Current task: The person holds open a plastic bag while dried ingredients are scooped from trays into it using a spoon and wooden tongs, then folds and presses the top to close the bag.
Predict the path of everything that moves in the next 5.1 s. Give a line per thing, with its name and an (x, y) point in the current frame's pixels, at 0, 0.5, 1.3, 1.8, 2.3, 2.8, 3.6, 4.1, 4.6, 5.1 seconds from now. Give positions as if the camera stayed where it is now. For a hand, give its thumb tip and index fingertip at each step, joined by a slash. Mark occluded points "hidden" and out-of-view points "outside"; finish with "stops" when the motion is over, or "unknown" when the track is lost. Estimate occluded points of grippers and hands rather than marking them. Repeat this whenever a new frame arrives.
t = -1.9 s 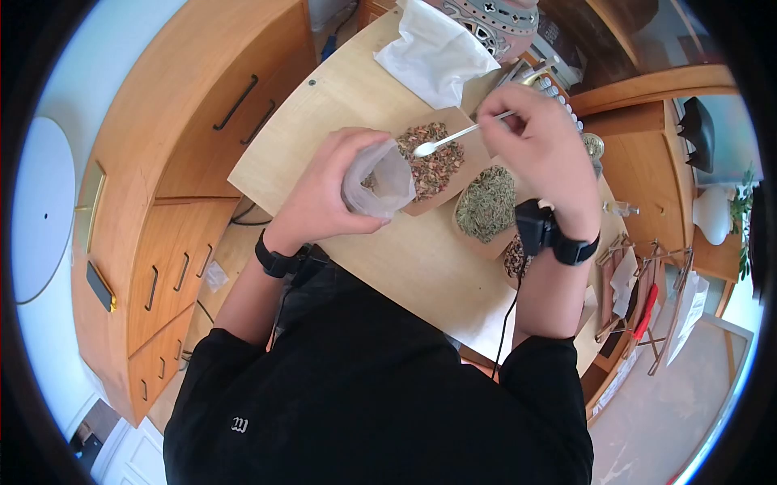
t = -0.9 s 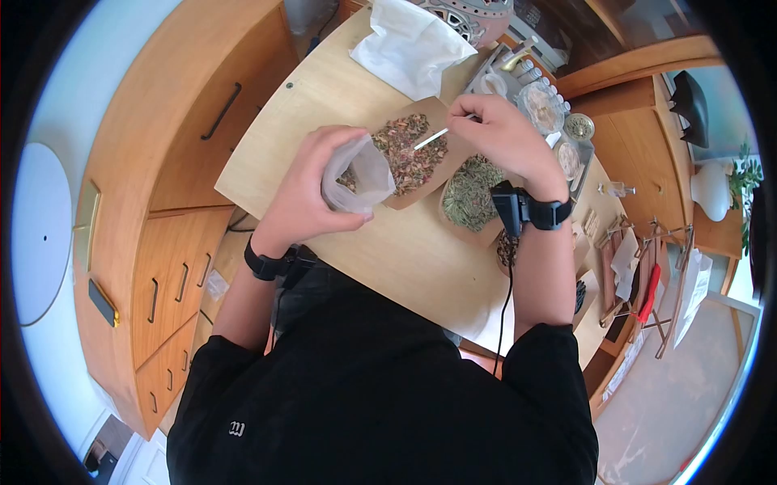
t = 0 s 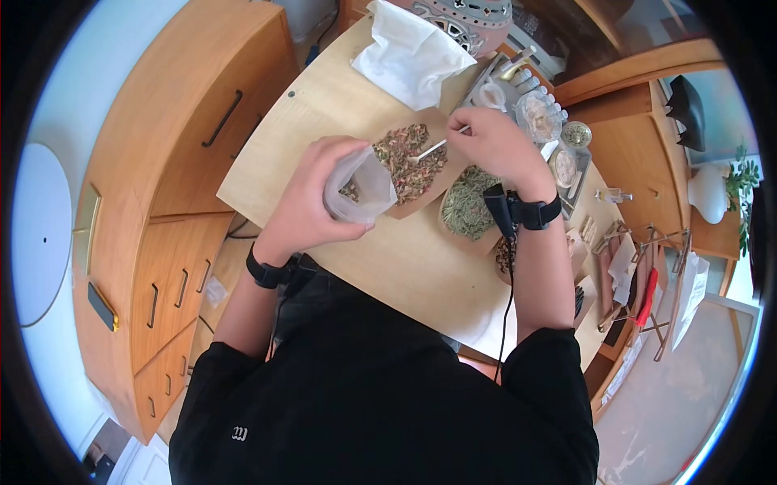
translucent plastic bag: (359, 187) (359, 186) (360, 186) (360, 186) (361, 186) (361, 188) (359, 187) (337, 177) (304, 175) (304, 175)
small white spoon: (438, 145) (424, 155) (473, 127) (423, 159) (446, 144) (468, 137) (438, 160) (419, 128) (433, 198) (405, 210)
right hand: (451, 131)/(454, 129) (435, 144)/(438, 145) (487, 118)/(492, 116) (433, 150)/(438, 148) (464, 131)/(464, 134) (480, 124)/(484, 123) (451, 149)/(453, 150) (449, 131)/(451, 125) (460, 213)/(451, 198) (426, 231)/(422, 218)

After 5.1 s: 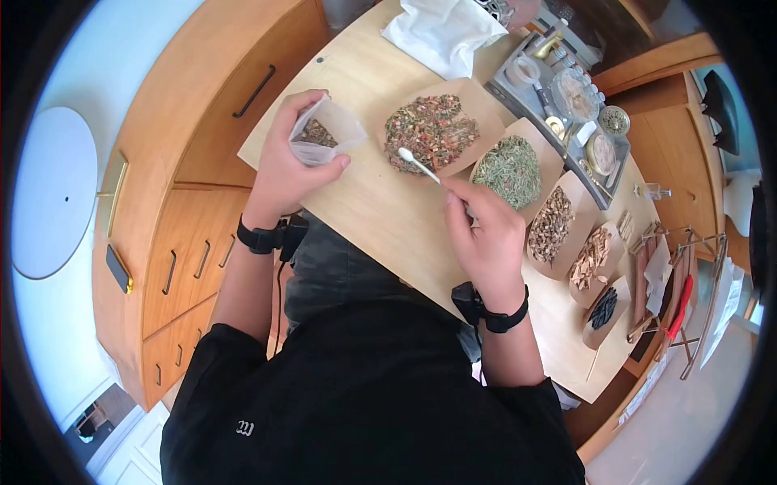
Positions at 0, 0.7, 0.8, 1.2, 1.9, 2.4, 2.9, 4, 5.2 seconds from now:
translucent plastic bag: (325, 132) (331, 133) (336, 136) (351, 145) (358, 148) (354, 149) (357, 146) (368, 171) (373, 171)
small white spoon: (431, 173) (437, 174) (443, 173) (484, 168) (476, 175) (478, 165) (470, 156) (438, 170) (469, 155)
left hand: (345, 158)/(327, 96) (341, 160)/(331, 99) (344, 162)/(334, 100) (351, 179)/(349, 104) (358, 188)/(360, 101) (355, 186)/(357, 106) (357, 181)/(356, 107) (379, 204)/(350, 122) (381, 201)/(356, 127)
right hand: (453, 198)/(449, 183) (461, 194)/(458, 181) (464, 192)/(461, 180) (504, 182)/(501, 172) (506, 196)/(513, 197) (507, 172)/(503, 198) (498, 154)/(494, 179) (484, 172)/(484, 199) (505, 159)/(506, 183)

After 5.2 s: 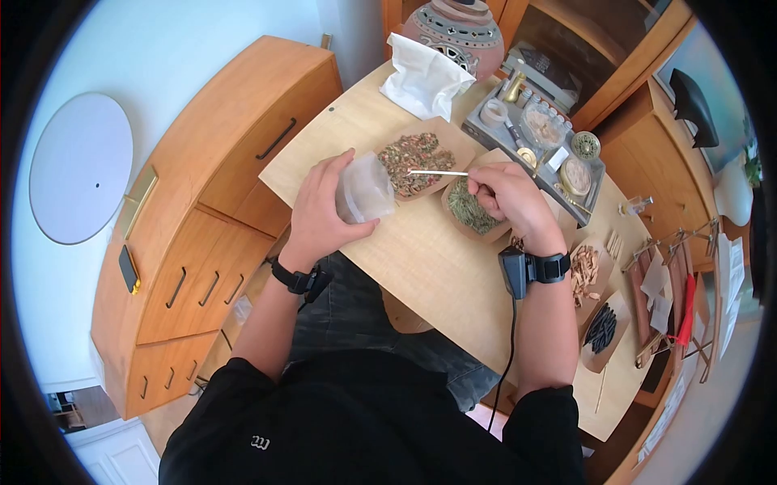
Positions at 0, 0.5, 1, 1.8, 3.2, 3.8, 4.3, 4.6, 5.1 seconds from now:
small white spoon: (441, 172) (451, 171) (443, 175) (450, 168) (433, 172) (450, 168) (444, 176) (446, 172) (411, 182)
right hand: (471, 173)/(474, 194) (478, 172)/(478, 190) (467, 174)/(469, 195) (475, 171)/(474, 190) (461, 173)/(464, 196) (479, 169)/(481, 183) (471, 177)/(472, 197) (472, 171)/(476, 191) (449, 179)/(455, 204)

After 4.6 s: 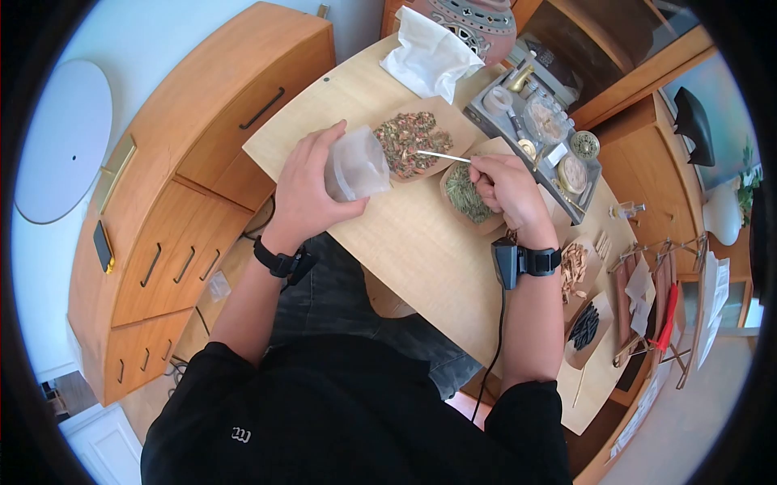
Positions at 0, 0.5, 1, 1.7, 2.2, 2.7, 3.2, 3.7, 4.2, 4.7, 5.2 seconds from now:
small white spoon: (447, 156) (413, 164) (440, 158) (436, 154) (449, 157) (441, 158) (447, 147) (437, 159) (426, 155) (446, 166) (439, 159)
right hand: (475, 159)/(477, 180) (454, 166)/(457, 192) (468, 160)/(469, 185) (470, 156)/(473, 180) (476, 161)/(477, 183) (472, 161)/(474, 180) (478, 153)/(476, 177) (466, 162)/(468, 181) (464, 160)/(465, 182) (474, 165)/(475, 188) (471, 161)/(472, 182)

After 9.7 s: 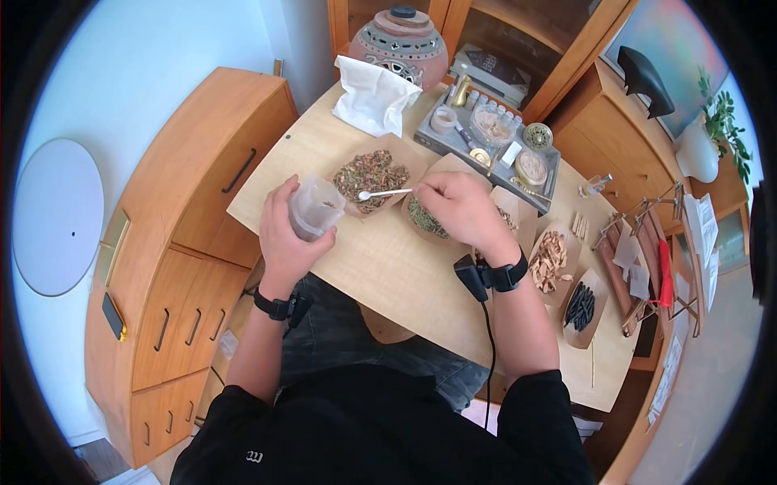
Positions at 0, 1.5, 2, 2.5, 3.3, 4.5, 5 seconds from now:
translucent plastic bag: (316, 207) (339, 214) stops
small white spoon: (391, 193) (388, 194) (399, 192) (392, 189) (400, 188) (394, 192) (402, 180)
left hand: (324, 227)/(295, 177) (353, 240)/(310, 184) stops

